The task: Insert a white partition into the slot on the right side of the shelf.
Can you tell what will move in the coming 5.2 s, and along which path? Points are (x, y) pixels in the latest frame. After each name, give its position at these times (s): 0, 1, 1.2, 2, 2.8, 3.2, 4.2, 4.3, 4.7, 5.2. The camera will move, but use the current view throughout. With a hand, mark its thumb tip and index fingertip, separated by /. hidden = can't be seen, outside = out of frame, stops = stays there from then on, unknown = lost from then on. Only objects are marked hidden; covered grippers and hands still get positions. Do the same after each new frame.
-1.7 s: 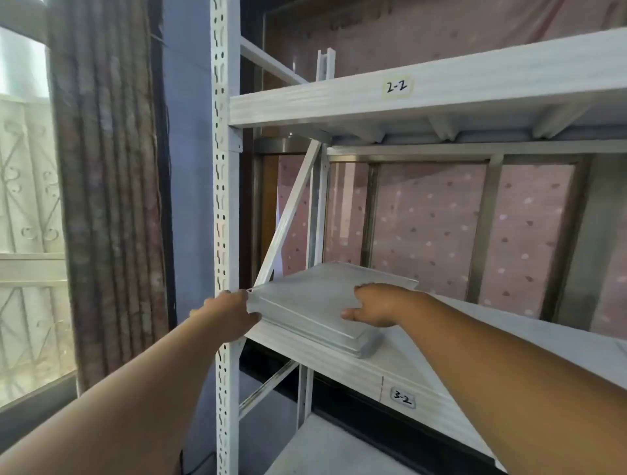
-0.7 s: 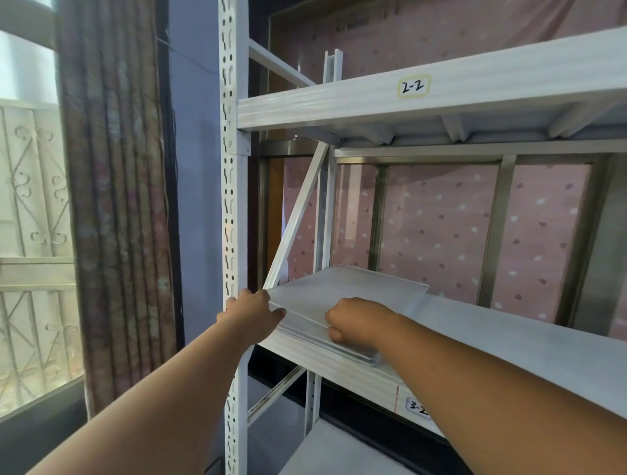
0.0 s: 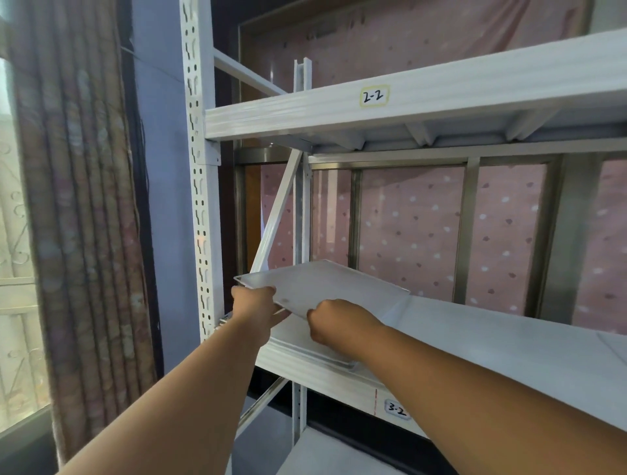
translucent white partition: (323, 292) (370, 263) (388, 261) (555, 258) outside outside outside outside outside outside
left hand: (275, 293)/(264, 285) (366, 269)/(378, 260) (393, 269)/(396, 252) (612, 280)/(580, 236) outside unknown
right hand: (325, 322)/(323, 330) (370, 319)/(366, 287) (389, 317)/(388, 276) (591, 318)/(579, 268) outside outside unknown

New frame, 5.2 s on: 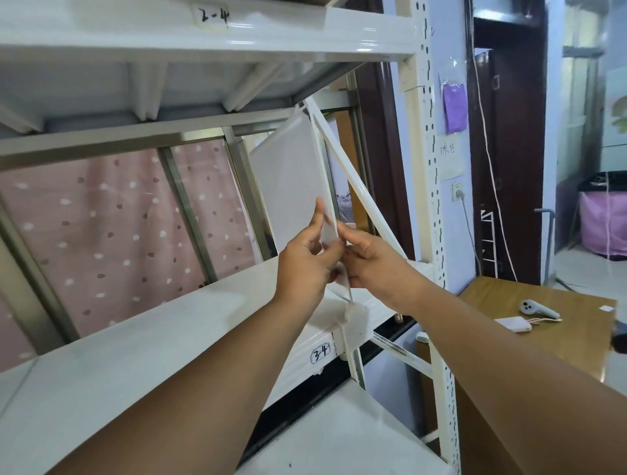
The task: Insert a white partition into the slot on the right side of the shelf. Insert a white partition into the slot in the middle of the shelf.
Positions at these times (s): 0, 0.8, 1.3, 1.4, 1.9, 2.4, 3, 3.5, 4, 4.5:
translucent white partition: (296, 194) (293, 195) (294, 207) (296, 205) (291, 211) (281, 218) stops
left hand: (340, 239)/(319, 199) (338, 252)/(318, 215) (345, 266)/(331, 236) (343, 264)/(329, 236) (329, 275)/(312, 246) (239, 349)/(240, 311) (1, 401)/(17, 359) outside outside unknown
right hand: (336, 253)/(321, 222) (333, 256)/(315, 229) (348, 277)/(329, 241) (347, 277)/(328, 241) (339, 282)/(332, 276) (313, 319)/(345, 292) (114, 349)/(164, 320) outside outside unknown

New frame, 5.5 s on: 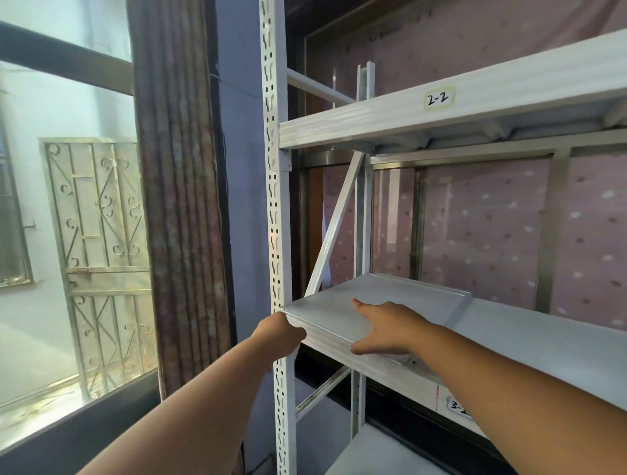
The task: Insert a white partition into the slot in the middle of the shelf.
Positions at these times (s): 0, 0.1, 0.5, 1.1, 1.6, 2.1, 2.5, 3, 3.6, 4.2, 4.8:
translucent white partition: (372, 309) (375, 308) (376, 299) (394, 259) (459, 248) (609, 249) outside outside outside outside outside
left hand: (297, 331)/(294, 329) (306, 331)/(296, 327) (342, 292)/(340, 308) (386, 264)/(401, 265) (467, 267)/(469, 246) outside/(593, 241) outside outside outside outside outside
right hand: (351, 348)/(352, 296) (351, 340)/(355, 293) (349, 315)/(349, 265) (378, 285)/(381, 245) (450, 286)/(450, 236) (589, 291)/(596, 231) outside outside outside outside outside

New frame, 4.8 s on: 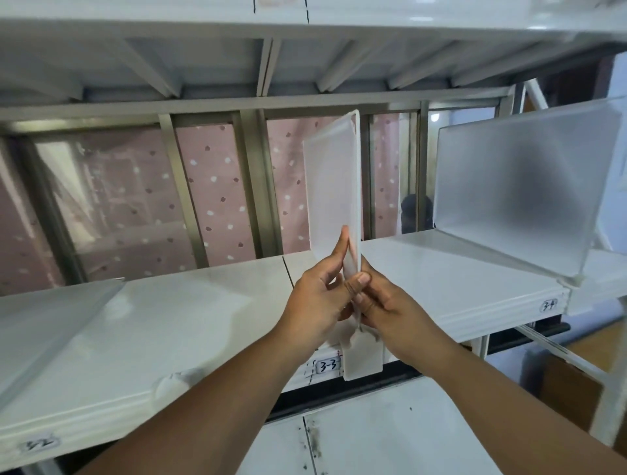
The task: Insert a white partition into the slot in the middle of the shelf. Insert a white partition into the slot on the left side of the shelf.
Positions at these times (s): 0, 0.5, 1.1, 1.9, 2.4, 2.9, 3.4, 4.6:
translucent white partition: (335, 211) (321, 221) stops
translucent white partition: (39, 328) (39, 328) (39, 328) (39, 328) (39, 328) outside outside (36, 274)
left hand: (362, 271)/(347, 227) (312, 261)/(308, 238) (120, 289)/(118, 262) outside outside outside outside outside/(36, 254)
right hand: (351, 290)/(341, 258) (353, 243)/(356, 200) (165, 234)/(177, 207) outside outside outside outside (8, 306)/outside

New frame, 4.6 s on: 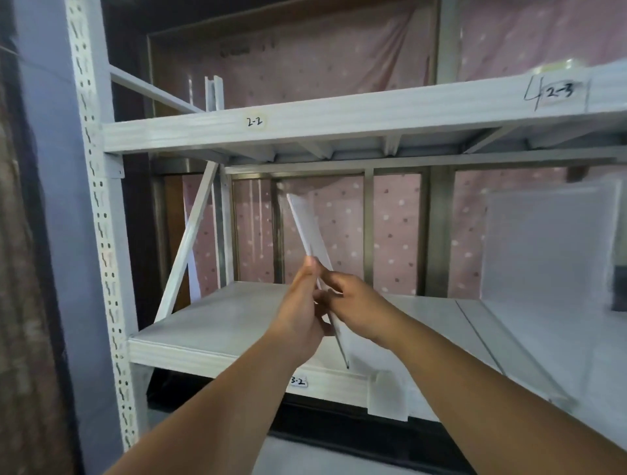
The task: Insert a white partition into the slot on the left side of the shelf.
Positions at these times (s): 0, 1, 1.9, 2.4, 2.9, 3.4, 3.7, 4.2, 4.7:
translucent white partition: (316, 269) (383, 266) (387, 258) (392, 259) (390, 261) (390, 268) (391, 270) (391, 270) (389, 265)
left hand: (310, 257)/(333, 258) (385, 260)/(385, 253) (392, 249)/(387, 235) (394, 250)/(391, 238) (389, 259)/(385, 243) (387, 284)/(390, 264) (371, 349)/(379, 335) (393, 408)/(397, 423) (389, 403)/(404, 390)
right hand: (313, 286)/(307, 256) (378, 288)/(369, 264) (381, 281)/(373, 262) (385, 286)/(372, 270) (383, 299)/(372, 278) (385, 318)/(380, 286) (398, 358)/(389, 334) (394, 393)/(387, 360) (394, 388)/(388, 366)

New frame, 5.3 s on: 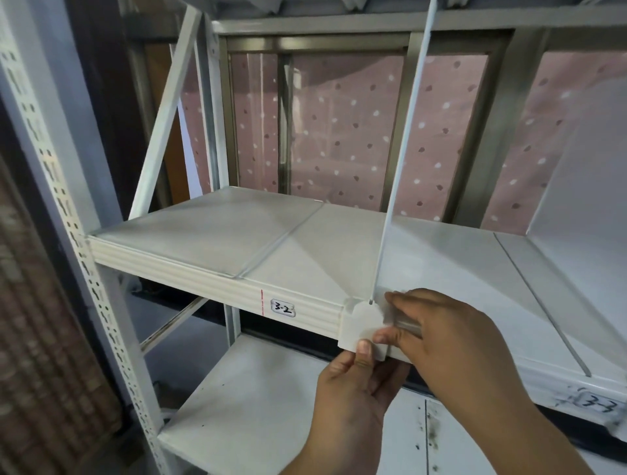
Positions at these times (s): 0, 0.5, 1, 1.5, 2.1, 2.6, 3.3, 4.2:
translucent white partition: (590, 206) (590, 206) (590, 206) (590, 206) (590, 206) (590, 206) (590, 206) outside
translucent white partition: (402, 157) (358, 154) (336, 151) (322, 146) (315, 153) (314, 159) stops
white partition slot clip: (363, 327) (319, 314) (294, 305) (279, 302) (269, 300) (269, 302) (269, 302) hidden
left hand: (373, 346)/(391, 343) (328, 331)/(348, 326) (299, 321)/(321, 318) (280, 314)/(305, 312) (269, 312)/(294, 308) (354, 329)/(378, 336) (550, 365)/(610, 421) (570, 363)/outside
right hand: (375, 327)/(383, 299) (323, 312)/(340, 274) (293, 302)/(315, 283) (275, 297)/(318, 300) (270, 297)/(317, 306) (386, 324)/(389, 281) outside outside

